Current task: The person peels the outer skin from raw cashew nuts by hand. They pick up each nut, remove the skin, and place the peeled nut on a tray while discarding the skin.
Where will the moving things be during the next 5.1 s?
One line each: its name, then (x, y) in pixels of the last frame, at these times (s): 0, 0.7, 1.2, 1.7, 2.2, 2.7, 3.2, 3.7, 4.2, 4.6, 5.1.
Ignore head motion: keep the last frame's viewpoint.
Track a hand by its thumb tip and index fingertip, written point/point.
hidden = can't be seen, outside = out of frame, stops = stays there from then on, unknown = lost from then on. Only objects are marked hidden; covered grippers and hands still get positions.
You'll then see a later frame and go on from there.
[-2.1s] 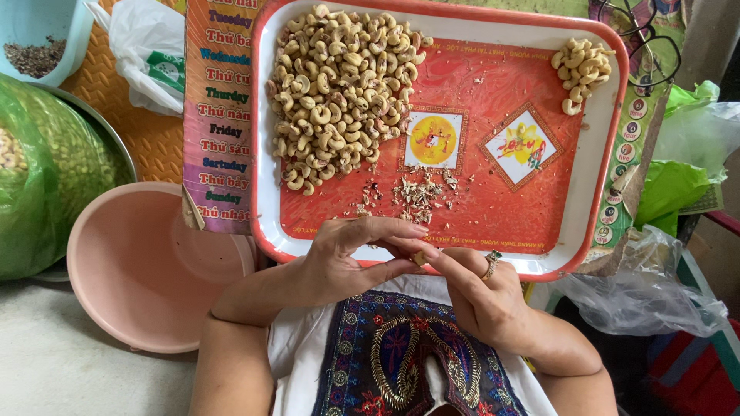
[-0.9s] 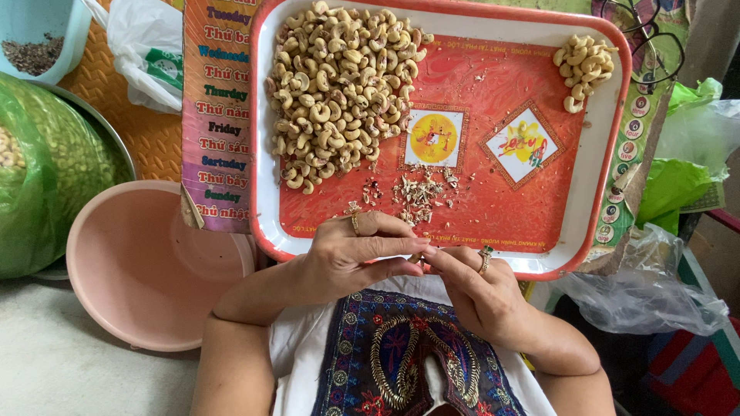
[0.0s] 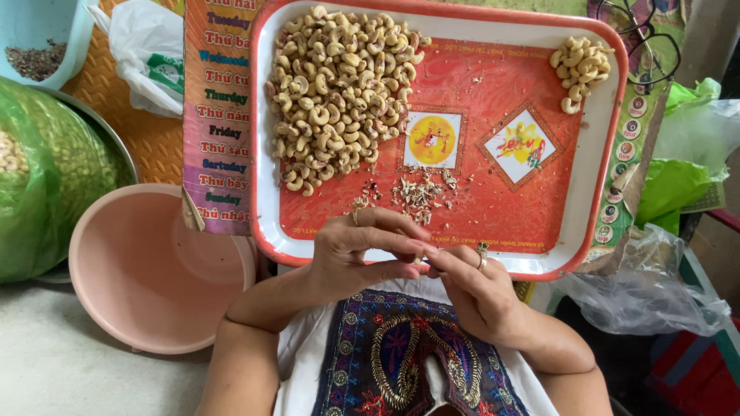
small dark peeling knife: hidden hidden hidden hidden (446, 234) (444, 228) (452, 235) (446, 235) (457, 238) (452, 236) (466, 232)
cashew nut: (417, 259) (413, 264) (418, 252) (419, 253) (408, 231) hidden hidden hidden hidden hidden hidden
left hand: (416, 274)/(420, 247) (408, 271)/(415, 254) (419, 265)/(418, 243) (419, 263)/(420, 242) (412, 246)/(414, 210) (556, 36)/(569, 40) (427, 17)/(433, 18) (372, 100)/(380, 102) (427, 281)/(441, 283) (428, 283)/(442, 286) (412, 259)/(423, 245)
right hand: (448, 275)/(432, 252) (442, 272)/(422, 253) (451, 259)/(424, 242) (447, 263)/(421, 246) (453, 247)/(441, 219) (441, 226)/(449, 226) (445, 237)/(442, 220) (441, 237)/(435, 223) (445, 225)/(427, 217) (449, 222)/(431, 205) (442, 229)/(452, 186)

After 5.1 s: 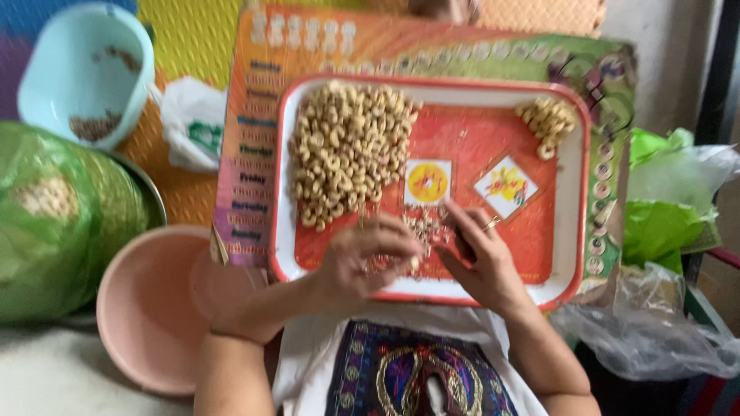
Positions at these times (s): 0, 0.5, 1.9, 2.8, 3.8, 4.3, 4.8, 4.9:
small dark peeling knife: (461, 244) (428, 254) hidden hidden hidden hidden hidden (444, 243)
cashew nut: (413, 263) (405, 241) (412, 246) (409, 253) (412, 255) (410, 252) (414, 248) (411, 244)
left hand: (412, 267)/(421, 252) (405, 254)/(408, 228) (413, 260)/(416, 232) (408, 263)/(412, 236) (413, 269)/(414, 242) (414, 268)/(414, 241) (412, 260)/(413, 234) (407, 253)/(409, 229)
right hand: (440, 244)/(445, 202) (437, 261)/(428, 235) (440, 264)/(417, 243) (435, 269)/(413, 247) (440, 259)/(411, 241) (432, 264)/(410, 241) (448, 261)/(432, 231) (456, 253)/(440, 221)

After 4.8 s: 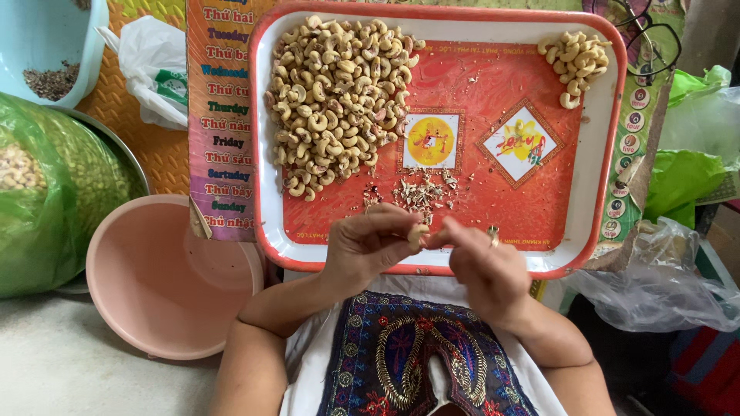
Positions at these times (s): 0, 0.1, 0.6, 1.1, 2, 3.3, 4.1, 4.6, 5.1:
small dark peeling knife: hidden (452, 231) (434, 248) (442, 255) (432, 247) (449, 234) (423, 262) (440, 250) (456, 239)
left hand: (415, 247)/(416, 218) (410, 239)/(412, 212) (417, 248)/(419, 224) (416, 252)/(418, 227) (419, 248)/(422, 226) (401, 229)/(413, 200) (411, 256)/(417, 228) (411, 240)/(418, 214) (408, 237)/(423, 214)
right hand: (455, 250)/(438, 219) (464, 242)/(448, 208) (443, 259)/(424, 228) (455, 263)/(429, 232) (443, 259)/(427, 228) (463, 246)/(441, 209) (438, 265)/(412, 241) (445, 249)/(409, 232) (462, 250)/(450, 211)

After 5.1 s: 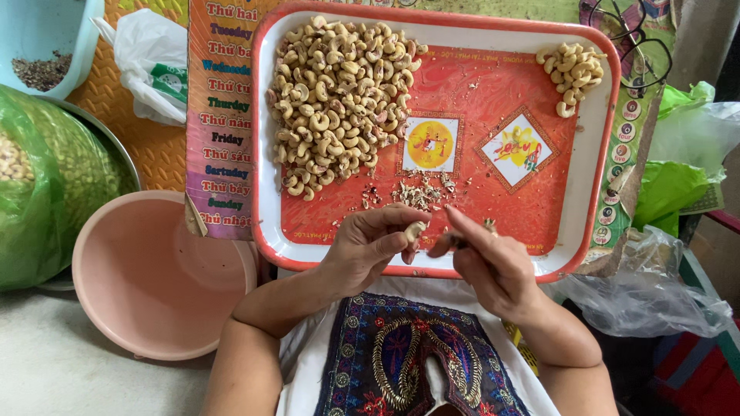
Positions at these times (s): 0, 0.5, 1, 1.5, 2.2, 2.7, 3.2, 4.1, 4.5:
small dark peeling knife: (456, 242) (486, 193) (585, 141) (434, 249) (436, 254) (437, 257) hidden hidden (602, 84)
cashew nut: (414, 231) (371, 205) (394, 209) (413, 234) (411, 232) (412, 244) (412, 238) hidden hidden
left hand: (408, 239)/(422, 217) (367, 216)/(369, 191) (390, 222)/(395, 193) (412, 245)/(417, 218) (408, 243)/(414, 219) (410, 257)/(415, 228) (412, 250)/(413, 223) (414, 232)/(425, 215) (405, 182)/(415, 187)
right hand: (462, 253)/(450, 214) (477, 208)/(476, 174) (571, 126)/(581, 106) (450, 253)/(428, 231) (465, 242)/(436, 219) (449, 266)/(425, 235) (453, 250)/(422, 227) (524, 169)/(524, 177) (598, 78)/(608, 63)

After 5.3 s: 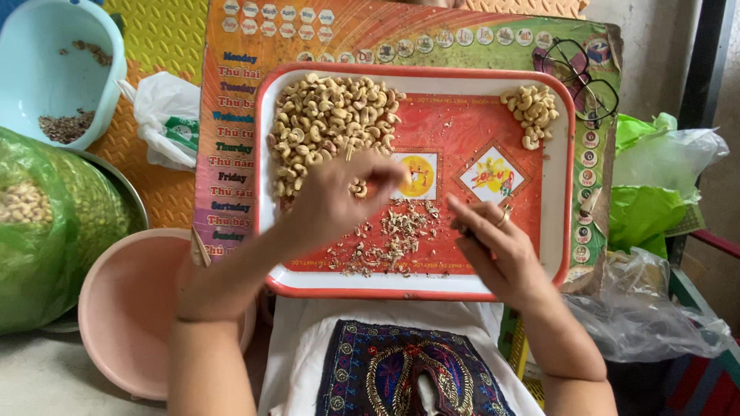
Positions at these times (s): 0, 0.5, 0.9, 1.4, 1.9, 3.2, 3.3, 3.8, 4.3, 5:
small dark peeling knife: (466, 231) (466, 262) (444, 261) (420, 260) (401, 274) hidden hidden (412, 270) (402, 270) (399, 270)
cashew nut: (406, 178) (403, 251) (384, 250) (383, 251) (385, 259) (389, 253) (386, 252) (394, 252) (387, 254) (383, 257)
left hand: (393, 187)/(401, 180) (407, 267)/(403, 237) (386, 264)/(393, 231) (381, 265)/(389, 232) (388, 275)/(390, 240) (394, 269)/(389, 238) (393, 269)/(389, 237) (390, 258)/(389, 245) (383, 258)/(382, 244) (385, 263)/(380, 251)
right hand: (460, 235)/(446, 204) (417, 249)/(417, 248) (435, 271)/(424, 222) (433, 275)/(425, 235) (420, 286)/(401, 250) (419, 268)/(404, 245) (427, 271)/(414, 244) (425, 280)/(405, 254) (415, 277)/(394, 252) (411, 273)/(388, 253)

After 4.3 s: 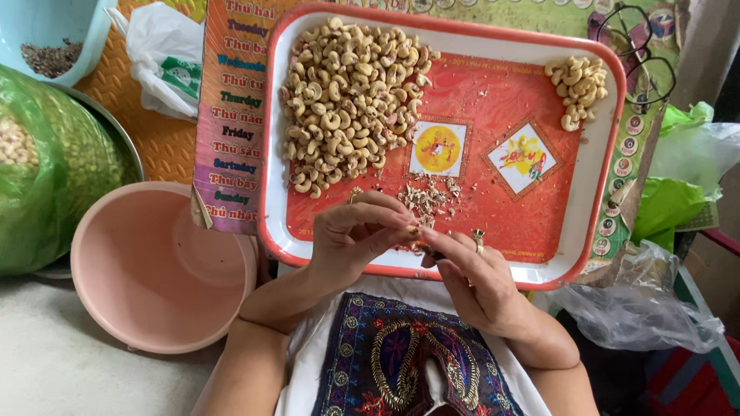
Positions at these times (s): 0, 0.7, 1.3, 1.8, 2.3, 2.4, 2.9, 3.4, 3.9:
small dark peeling knife: (428, 251) (424, 250) (424, 247) (433, 247) (428, 252) (428, 251) (444, 247) (425, 256) (422, 256)
left hand: (407, 235)/(407, 221) (408, 241)/(405, 228) (408, 243)/(405, 233) (408, 242)/(402, 223) (412, 244)/(403, 227) (414, 242)/(405, 228) (413, 244)/(406, 211) (410, 251)/(407, 217) (411, 255)/(407, 223)

